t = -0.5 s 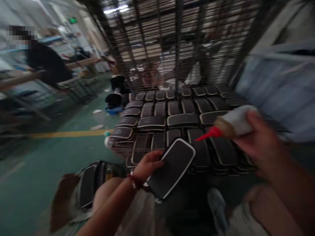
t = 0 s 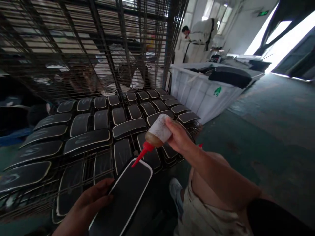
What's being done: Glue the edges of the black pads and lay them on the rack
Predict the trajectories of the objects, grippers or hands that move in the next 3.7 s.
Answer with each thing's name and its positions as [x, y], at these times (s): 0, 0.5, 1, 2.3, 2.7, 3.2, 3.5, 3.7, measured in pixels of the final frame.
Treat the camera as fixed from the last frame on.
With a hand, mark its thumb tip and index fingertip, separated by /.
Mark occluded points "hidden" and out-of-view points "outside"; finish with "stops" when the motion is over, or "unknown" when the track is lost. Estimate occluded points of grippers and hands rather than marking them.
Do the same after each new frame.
glue bottle with red nozzle: [157, 133] [161, 134] [159, 136] [160, 134] [160, 133] [155, 144] [153, 151] [152, 156]
black pad with white edge: [123, 199] [122, 213] [120, 218] hidden [121, 199] [118, 198] [117, 196] [116, 192]
left hand: [120, 192]/[117, 184] [115, 201]/[116, 190] [114, 208]/[115, 193] unknown
right hand: [167, 116]/[161, 125] [167, 120]/[165, 126] [160, 125]/[161, 127] [162, 122]/[163, 125] [163, 121]/[164, 125] [156, 133]/[158, 135] [154, 141]/[154, 138] [154, 147]/[151, 141]

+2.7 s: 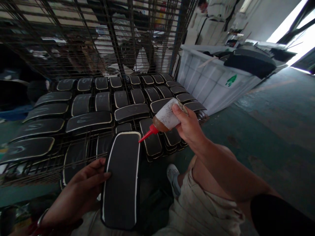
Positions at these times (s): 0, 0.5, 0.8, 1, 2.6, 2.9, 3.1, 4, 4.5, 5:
glue bottle with red nozzle: [166, 117] [160, 129] [157, 136] [155, 141] [161, 136] [162, 135] [165, 127] [159, 143] [137, 176] [158, 172]
black pad with white edge: [122, 178] [119, 177] [118, 175] [117, 171] hidden [108, 153] [110, 155] [109, 149] [121, 159] [135, 171]
left hand: [115, 173]/[113, 162] [115, 171]/[111, 160] [114, 166]/[112, 158] [109, 163]/[109, 155] unknown
right hand: [172, 103]/[171, 110] [162, 116]/[163, 119] [160, 124]/[158, 122] [159, 131]/[156, 125] [172, 129]/[167, 116] [173, 127]/[168, 114] [174, 124]/[172, 110] [172, 130]/[163, 131] [152, 159]/[143, 158] [155, 152]/[151, 156]

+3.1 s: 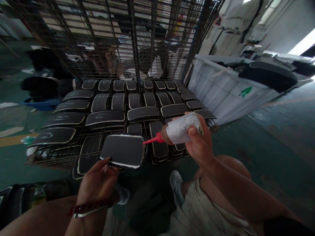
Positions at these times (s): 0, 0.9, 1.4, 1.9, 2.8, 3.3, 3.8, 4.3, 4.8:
glue bottle with red nozzle: [179, 130] [170, 144] [147, 173] [166, 172] [192, 133] [190, 136] [183, 151] [179, 165] [182, 180]
black pad with white edge: [123, 150] [122, 144] [132, 155] [144, 168] [134, 187] [134, 186] [133, 187] [131, 189] [128, 185]
left hand: [111, 161]/[104, 158] [125, 153]/[121, 150] unknown
right hand: [189, 127]/[186, 115] [184, 133]/[175, 134] [162, 158]/[153, 157] [166, 152]/[161, 156] [201, 127]/[195, 120] [200, 128]/[196, 126] [190, 144]/[189, 140] [187, 159]/[185, 147] [193, 185]/[186, 155]

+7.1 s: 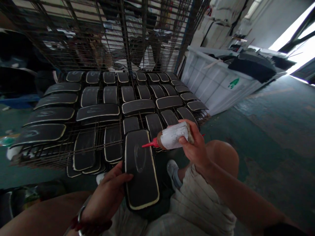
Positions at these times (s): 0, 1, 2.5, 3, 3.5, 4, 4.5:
glue bottle with red nozzle: [172, 137] [179, 115] hidden hidden [176, 115] [198, 120] [196, 128]
black pad with white edge: [141, 168] [106, 141] [109, 138] stops
black pad with white edge: hidden hidden hidden hidden [9, 165] [139, 184] [135, 191]
left hand: [137, 173]/[138, 160] [102, 147]/[100, 139] unknown
right hand: [177, 138]/[177, 123] [184, 108]/[179, 108] unknown

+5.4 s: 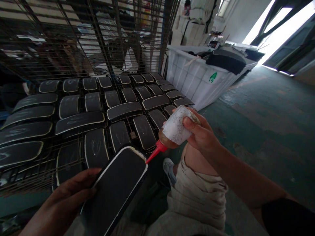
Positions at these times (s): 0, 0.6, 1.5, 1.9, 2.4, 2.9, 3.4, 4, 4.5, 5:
glue bottle with red nozzle: [176, 128] [171, 122] [164, 146] [161, 159] [162, 157] [172, 139] [166, 153] [160, 155] [146, 168] [153, 161]
black pad with white edge: [122, 188] [122, 181] [116, 185] [114, 180] [109, 172] [111, 164] [111, 162] [103, 158] [124, 150] [129, 157]
right hand: [183, 118]/[177, 114] [177, 111]/[175, 113] [169, 139]/[165, 129] [169, 155]/[162, 136] [170, 154]/[163, 134] [180, 135]/[175, 123] [176, 152]/[169, 135] [170, 138]/[165, 137] [157, 150]/[144, 155] [157, 144]/[150, 149]

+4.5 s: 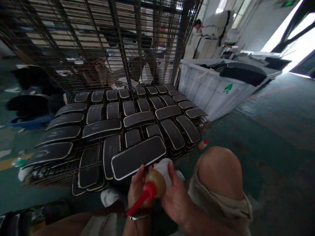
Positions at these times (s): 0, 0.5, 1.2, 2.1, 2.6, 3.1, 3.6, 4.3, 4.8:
glue bottle with red nozzle: [158, 179] [166, 172] [177, 166] [186, 139] [186, 143] [184, 154] [182, 168] [189, 189] [174, 153]
black pad with white edge: [138, 157] [141, 166] [140, 183] [139, 194] [139, 196] [140, 197] [137, 195] [131, 185] [143, 183]
left hand: [145, 165]/[144, 166] [141, 191]/[135, 181] [141, 194]/[140, 177] [131, 202]/[135, 186] [133, 200]/[138, 183] [138, 196]/[140, 180] [138, 188]/[139, 178] [131, 180]/[129, 171] [140, 185]/[140, 172]
right hand: [170, 162]/[157, 165] [171, 155]/[163, 159] [180, 145]/[173, 151] [192, 130]/[188, 128] [191, 134]/[189, 134] [187, 147]/[187, 142] [189, 164]/[183, 149] [200, 200]/[190, 163] [180, 144]/[178, 144]

